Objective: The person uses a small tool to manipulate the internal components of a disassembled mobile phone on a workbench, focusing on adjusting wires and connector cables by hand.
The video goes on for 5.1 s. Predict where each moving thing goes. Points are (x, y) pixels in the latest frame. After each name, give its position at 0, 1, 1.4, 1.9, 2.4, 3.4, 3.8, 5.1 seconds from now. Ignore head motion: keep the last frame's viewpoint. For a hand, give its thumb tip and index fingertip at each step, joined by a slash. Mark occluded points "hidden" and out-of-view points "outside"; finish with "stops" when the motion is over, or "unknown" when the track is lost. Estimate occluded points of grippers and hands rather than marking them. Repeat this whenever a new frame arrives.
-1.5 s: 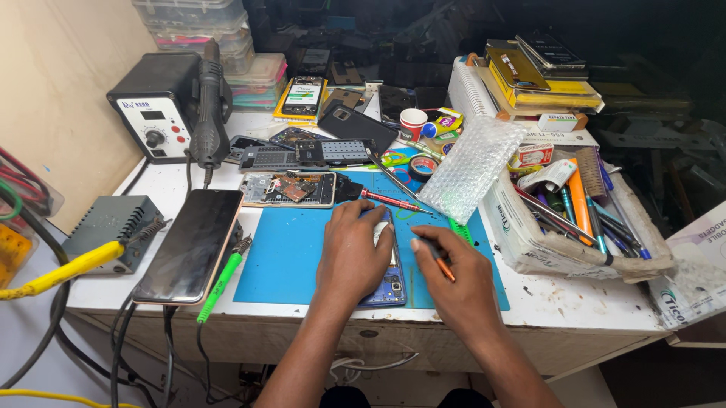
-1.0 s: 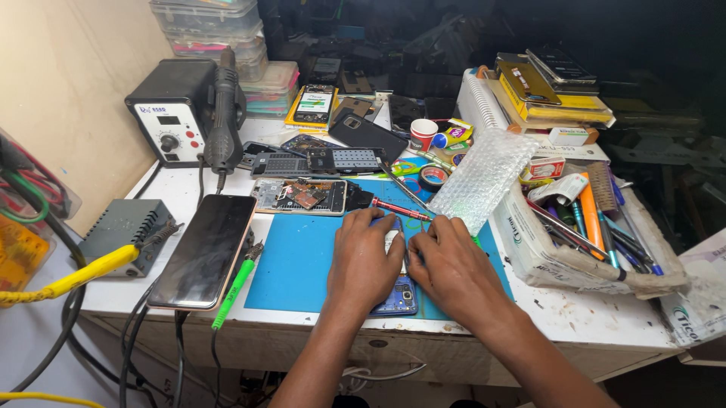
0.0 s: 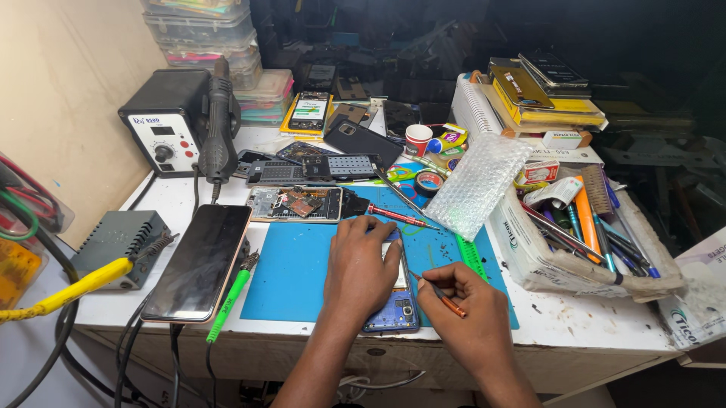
blue disassembled phone: (395, 281) (394, 281) (394, 280) (393, 280) (392, 280) (391, 278) (391, 280) (341, 317)
small orange-handled precision tool: (444, 298) (445, 295) (444, 292) (440, 287) (444, 290) (442, 289) (441, 287) (393, 319)
left hand: (398, 243)/(391, 226) (397, 244)/(392, 226) (397, 244)/(392, 224) (398, 244)/(393, 226) (397, 244)/(392, 225) (396, 243)/(391, 225) (397, 243)/(392, 225) (346, 279)/(338, 264)
right hand: (422, 287)/(426, 280) (421, 284)/(423, 277) (425, 279)/(423, 276) (419, 272)/(421, 269) (422, 275)/(422, 275) (421, 276)/(422, 275) (422, 274)/(422, 272) (370, 308)/(374, 307)

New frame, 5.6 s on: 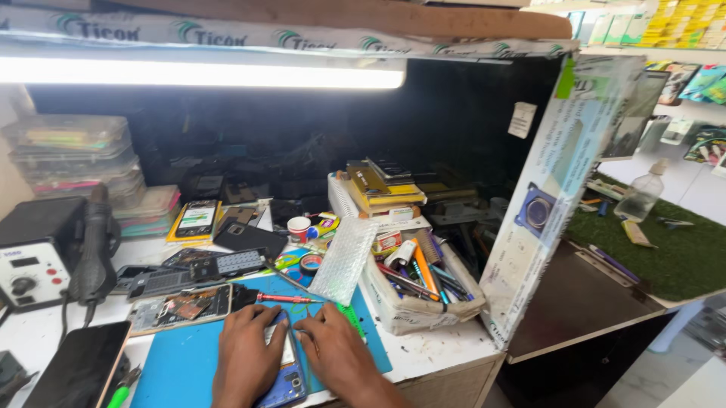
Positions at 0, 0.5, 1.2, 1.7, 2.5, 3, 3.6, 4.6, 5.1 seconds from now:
blue disassembled phone: (280, 358) (352, 306) (356, 294) stops
left hand: (284, 324)/(278, 306) (355, 271)/(348, 255) (360, 259)/(353, 243) stops
right hand: (300, 338)/(299, 328) (371, 293)/(373, 286) (408, 274)/(417, 270) (382, 288)/(384, 284) (379, 285)/(383, 284) (381, 286)/(385, 289) (381, 284)/(385, 286) (377, 273)/(382, 275) (381, 277)/(384, 282)

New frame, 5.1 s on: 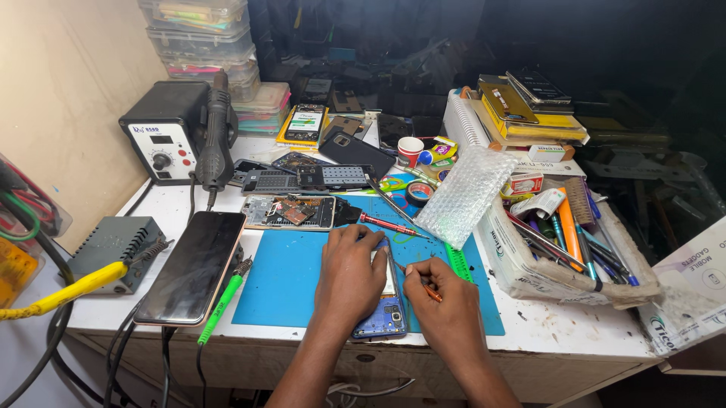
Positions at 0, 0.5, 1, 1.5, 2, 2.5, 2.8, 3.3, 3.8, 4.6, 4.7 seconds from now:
small orange-handled precision tool: (429, 289) (420, 287) (431, 282) (433, 278) (435, 275) (438, 271) (426, 285) (422, 283) (428, 284) stops
right hand: (409, 271)/(411, 277) (400, 268)/(406, 270) (411, 263)/(410, 260) (402, 263)/(402, 249) (405, 257)/(414, 246) (417, 263)/(421, 250) (408, 271)/(411, 273) (405, 272)/(409, 273) (408, 268)/(409, 271) stops

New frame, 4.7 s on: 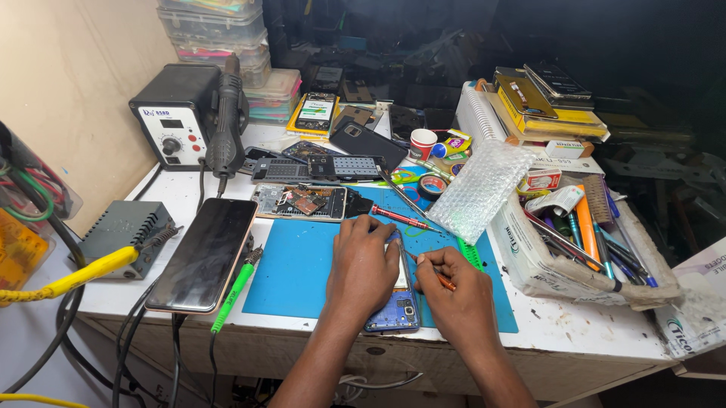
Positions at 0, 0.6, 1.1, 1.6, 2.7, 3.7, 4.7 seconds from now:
small orange-handled precision tool: (440, 278) (443, 264) hidden hidden hidden (447, 263) (438, 261)
right hand: (421, 263)/(423, 265) (422, 253)/(421, 242) (416, 257)/(410, 244) (422, 251)/(419, 234) (426, 253)/(408, 239) (426, 252)/(429, 243) (421, 249)/(421, 252)

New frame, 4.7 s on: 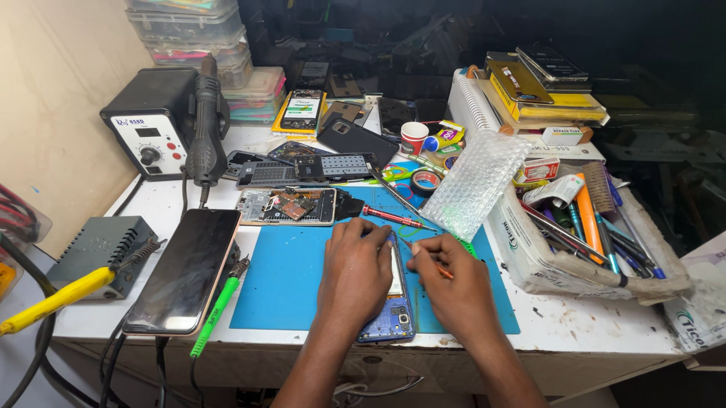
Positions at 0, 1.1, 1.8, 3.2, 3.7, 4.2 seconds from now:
blue disassembled phone: (388, 287) (389, 287) (388, 288) (386, 288) (382, 289) (351, 270)
small orange-handled precision tool: (434, 263) (437, 265) (441, 270) (435, 268) (460, 269) (456, 280)
left hand: (388, 245)/(388, 229) (390, 244)/(389, 228) (390, 245)/(388, 229) (389, 248)/(387, 232) (403, 272)/(359, 227) (397, 278)/(367, 228)
right hand: (416, 251)/(417, 254) (420, 252)/(420, 259) (421, 256)/(421, 263) (416, 253)/(417, 260) (435, 249)/(431, 244) (428, 266)/(429, 261)

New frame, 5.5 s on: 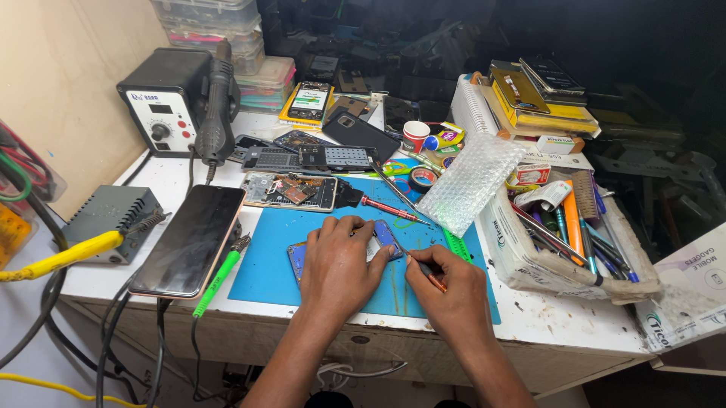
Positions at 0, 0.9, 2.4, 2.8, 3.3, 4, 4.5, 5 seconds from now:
small orange-handled precision tool: (429, 275) (433, 268) (433, 269) (437, 273) (438, 273) (434, 264) (442, 266) (434, 260)
right hand: (410, 264)/(414, 258) (411, 258)/(413, 251) (411, 253)/(415, 250) (414, 257)/(418, 257) (415, 256)/(417, 259) (412, 250)/(415, 252) (417, 252)/(415, 254) (409, 246)/(412, 250)

